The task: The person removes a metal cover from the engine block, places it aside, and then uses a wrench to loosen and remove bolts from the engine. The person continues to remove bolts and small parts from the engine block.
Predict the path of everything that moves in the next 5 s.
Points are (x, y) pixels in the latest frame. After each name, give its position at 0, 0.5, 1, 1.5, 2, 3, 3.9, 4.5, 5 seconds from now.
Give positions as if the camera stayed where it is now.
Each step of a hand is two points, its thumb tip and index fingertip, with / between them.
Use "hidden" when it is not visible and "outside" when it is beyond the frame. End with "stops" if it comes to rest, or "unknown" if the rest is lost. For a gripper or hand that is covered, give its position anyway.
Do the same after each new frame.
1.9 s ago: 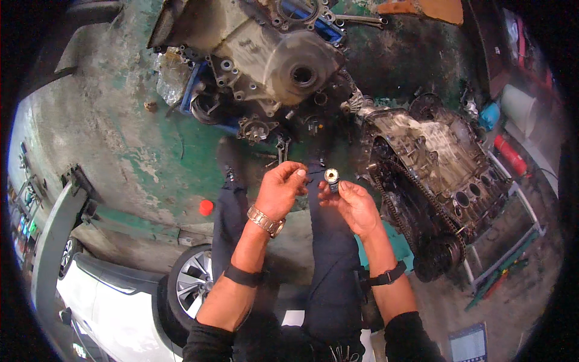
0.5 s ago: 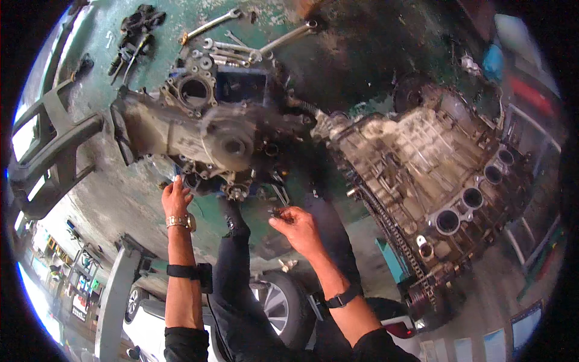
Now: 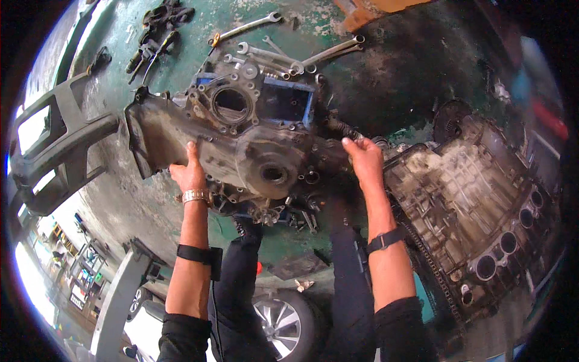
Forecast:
grey metal timing cover: (231, 149) (231, 151) (232, 155) (229, 156) (228, 159) (228, 156) (229, 160) (234, 149) (218, 151)
small camshaft bearing cap: (338, 176) (351, 121) (352, 122) (354, 117) (336, 115) hidden hidden (349, 117) (326, 210)
metal shaft with ribbed boot: (346, 129) (346, 129) (346, 129) (346, 129) (346, 124) (348, 111) (355, 127) stops
left hand: (192, 143)/(174, 163) (186, 153)/(187, 167) (184, 157)/(186, 171) (181, 161)/(188, 171) (179, 163)/(187, 174) (178, 164)/(185, 172) (179, 163)/(188, 172) (190, 155)/(189, 168) (218, 189)/(217, 183)
right hand: (345, 142)/(349, 149) (348, 125)/(357, 129) (353, 127)/(361, 125) (348, 117)/(355, 110) (329, 119)/(337, 110) (347, 101)/(355, 101) (332, 129)/(334, 127) (354, 122)/(351, 109) (338, 219)/(336, 192)

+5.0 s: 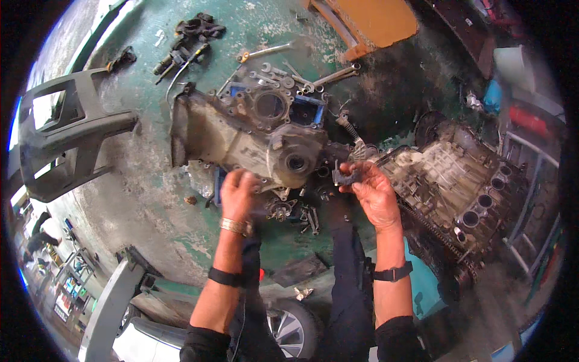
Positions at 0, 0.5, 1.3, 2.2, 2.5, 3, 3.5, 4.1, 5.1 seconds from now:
small camshaft bearing cap: (346, 177) (342, 244) (342, 245) (349, 250) (349, 254) (356, 254) (350, 255) (313, 359) (424, 357)
left hand: (250, 174)/(246, 172) (321, 241)/(324, 224) (328, 242)/(334, 248) (337, 247)/(338, 256) (335, 248)/(342, 263) (344, 258)/(349, 257) (348, 270)/(345, 250) outside/(308, 357) outside/(419, 358)
right hand: (356, 183)/(352, 164) (349, 253)/(344, 236) (355, 241)/(349, 239) (355, 260)/(351, 246) (356, 255)/(354, 249) (364, 239)/(360, 249) (359, 241)/(353, 247) outside/(323, 356) outside/(423, 356)

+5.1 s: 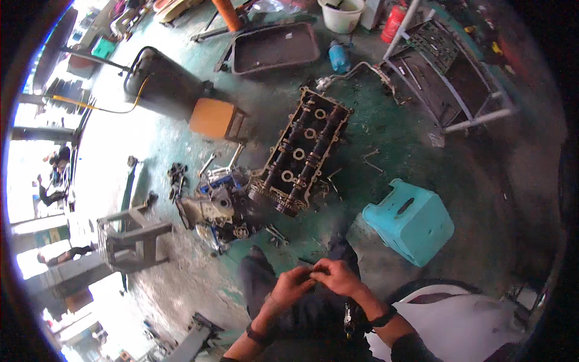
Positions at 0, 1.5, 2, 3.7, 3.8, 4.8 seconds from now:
small camshaft bearing cap: (312, 271) (361, 195) (368, 207) (392, 219) (389, 218) (368, 216)
left hand: (312, 283)/(312, 274) (359, 197)/(358, 197) (367, 206)/(366, 205) (389, 221)/(386, 218) (385, 222)/(381, 219) (359, 224)/(354, 224)
right hand: (311, 275)/(313, 270) (359, 193)/(358, 192) (369, 206)/(364, 202) (400, 225)/(390, 219) (397, 224)/(386, 218) (374, 214)/(365, 211)

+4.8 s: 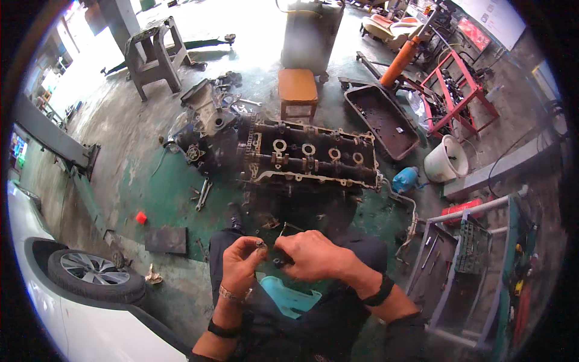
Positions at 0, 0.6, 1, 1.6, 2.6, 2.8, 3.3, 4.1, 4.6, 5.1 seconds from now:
small camshaft bearing cap: (281, 257) (387, 153) (400, 163) (522, 200) (296, 152) (291, 156) (282, 157) stops
bearing cap bolt: (261, 245) (237, 228) (238, 232) (236, 230) (229, 230) (231, 232) (260, 232) stops
left hand: (264, 250)/(262, 244) (232, 228)/(231, 225) (233, 230)/(233, 229) (234, 229)/(234, 227) (227, 233)/(228, 230) (229, 233)/(230, 230) (257, 234)/(257, 231) (260, 232)/(261, 230) (263, 233)/(263, 231) (259, 229)/(259, 228)
right hand: (288, 263)/(285, 250) (397, 153)/(387, 145) (415, 164)/(406, 152) (530, 189)/(526, 180) (300, 154)/(303, 145) (293, 158)/(298, 147) (282, 164)/(288, 149) (291, 169)/(289, 150) (292, 170)/(290, 151) (296, 161)/(299, 142)

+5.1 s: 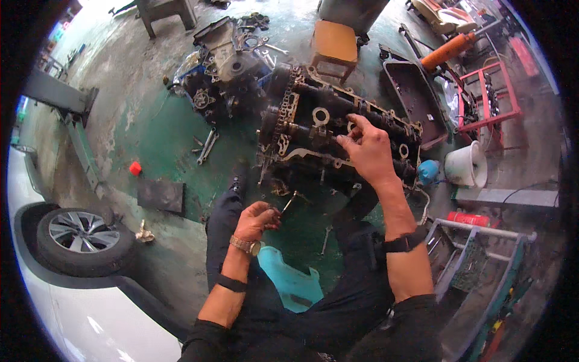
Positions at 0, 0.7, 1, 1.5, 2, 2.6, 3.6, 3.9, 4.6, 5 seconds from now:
bearing cap bolt: hidden (305, 184) (336, 143) (334, 140) (329, 139) (330, 141) hidden hidden (320, 143) (320, 143)
bearing cap bolt: (274, 210) (304, 194) (289, 188) (273, 208) stops
left hand: (273, 210)/(273, 207) (307, 191)/(307, 182) (285, 184)/(283, 179) (274, 207)/(274, 205) (277, 209)/(277, 209) (276, 208)/(277, 209) stops
right hand: (339, 142)/(346, 118) (316, 182)/(313, 175) (348, 144)/(348, 135) (344, 141)/(345, 131) (339, 141)/(340, 131) (334, 147)/(337, 136) (318, 134)/(335, 141) (325, 139)/(337, 139) (319, 142)/(330, 138) (320, 143)/(332, 139)

